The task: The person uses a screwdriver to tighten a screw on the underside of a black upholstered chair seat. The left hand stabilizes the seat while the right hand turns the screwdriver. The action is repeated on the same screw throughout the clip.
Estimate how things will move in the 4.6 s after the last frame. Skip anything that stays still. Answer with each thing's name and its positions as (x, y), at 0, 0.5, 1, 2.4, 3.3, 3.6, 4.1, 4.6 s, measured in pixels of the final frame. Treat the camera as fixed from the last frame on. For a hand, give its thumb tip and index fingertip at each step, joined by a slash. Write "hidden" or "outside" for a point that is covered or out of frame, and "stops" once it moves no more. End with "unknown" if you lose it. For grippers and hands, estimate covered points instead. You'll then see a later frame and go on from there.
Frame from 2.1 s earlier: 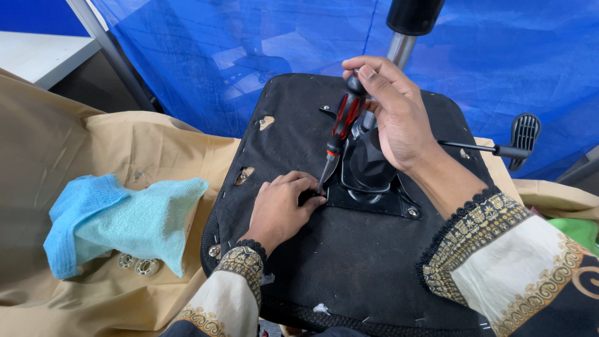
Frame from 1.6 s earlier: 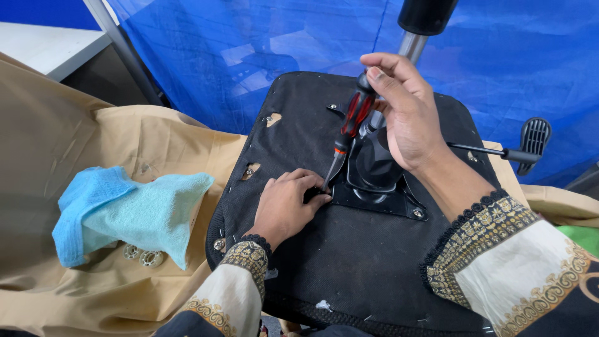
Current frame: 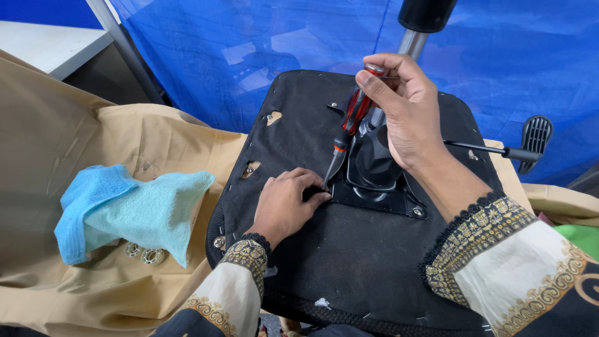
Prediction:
right hand: (362, 78)/(364, 62) (363, 75)/(354, 61) (369, 74)/(356, 65) (372, 71)/(347, 65) (387, 76)/(364, 66) (376, 79)/(360, 55) (357, 83)/(352, 70) (356, 87)/(346, 73)

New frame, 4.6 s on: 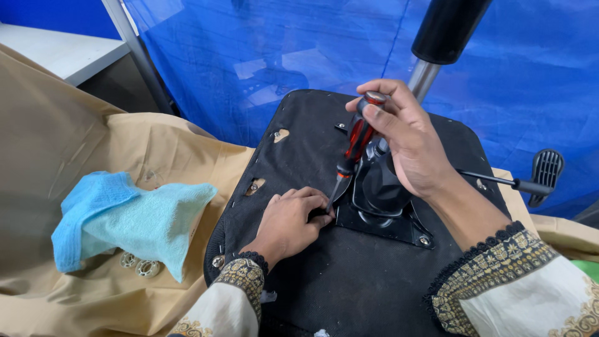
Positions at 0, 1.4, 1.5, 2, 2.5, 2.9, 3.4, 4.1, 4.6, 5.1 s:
right hand: (371, 109)/(362, 93) (391, 104)/(370, 85) (392, 100)/(367, 85) (401, 95)/(374, 86) (398, 95)/(374, 82) (379, 100)/(363, 90) (385, 96)/(363, 89) (354, 93)/(343, 85) (374, 94)/(355, 93) (368, 92)/(350, 92)

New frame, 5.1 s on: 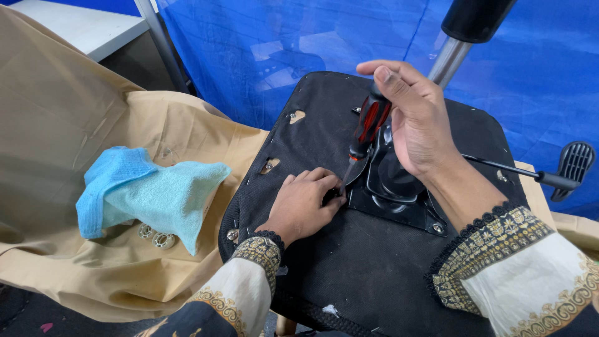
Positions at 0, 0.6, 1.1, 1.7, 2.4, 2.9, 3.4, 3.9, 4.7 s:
right hand: (381, 71)/(362, 73) (390, 68)/(375, 55) (412, 67)/(377, 59) (409, 66)/(386, 54) (387, 73)/(375, 71) (392, 74)/(380, 70) (398, 76)/(382, 68) (398, 72)/(380, 68) (404, 67)/(380, 73)

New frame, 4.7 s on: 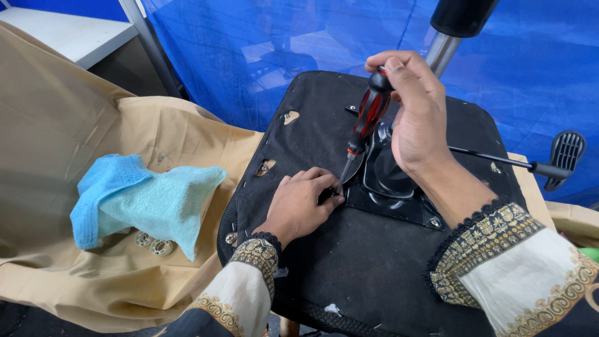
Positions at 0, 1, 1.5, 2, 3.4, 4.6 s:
right hand: (394, 64)/(370, 71) (393, 62)/(366, 69) (399, 70)/(371, 65) (396, 70)/(372, 68) (390, 72)/(374, 66) (381, 67)/(368, 63)

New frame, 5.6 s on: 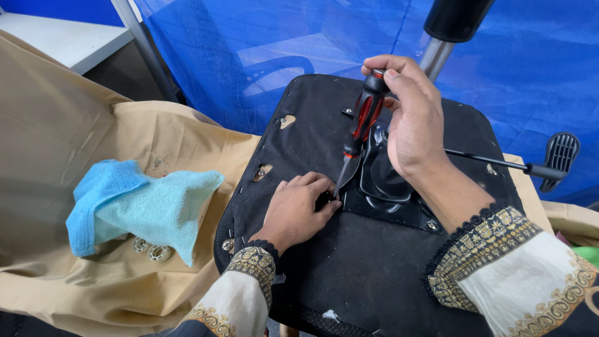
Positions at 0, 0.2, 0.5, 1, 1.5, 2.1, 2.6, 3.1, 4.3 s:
right hand: (388, 72)/(369, 71) (372, 71)/(364, 67) (372, 72)/(364, 66) (387, 76)/(367, 69) (390, 74)/(371, 66) (388, 69)/(363, 68) (384, 70)/(361, 73) (396, 78)/(369, 68) (391, 71)/(366, 70)

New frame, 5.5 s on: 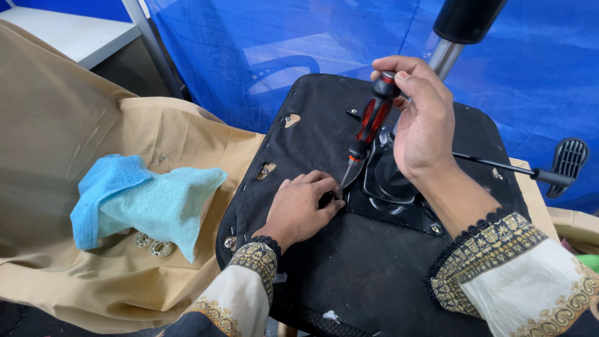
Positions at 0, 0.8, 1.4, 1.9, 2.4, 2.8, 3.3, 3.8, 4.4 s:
right hand: (404, 75)/(377, 67) (390, 72)/(372, 69) (390, 71)/(371, 72) (395, 71)/(372, 70) (402, 76)/(379, 67) (378, 74)/(369, 65) (382, 75)/(368, 69) (395, 67)/(368, 76) (380, 71)/(369, 67)

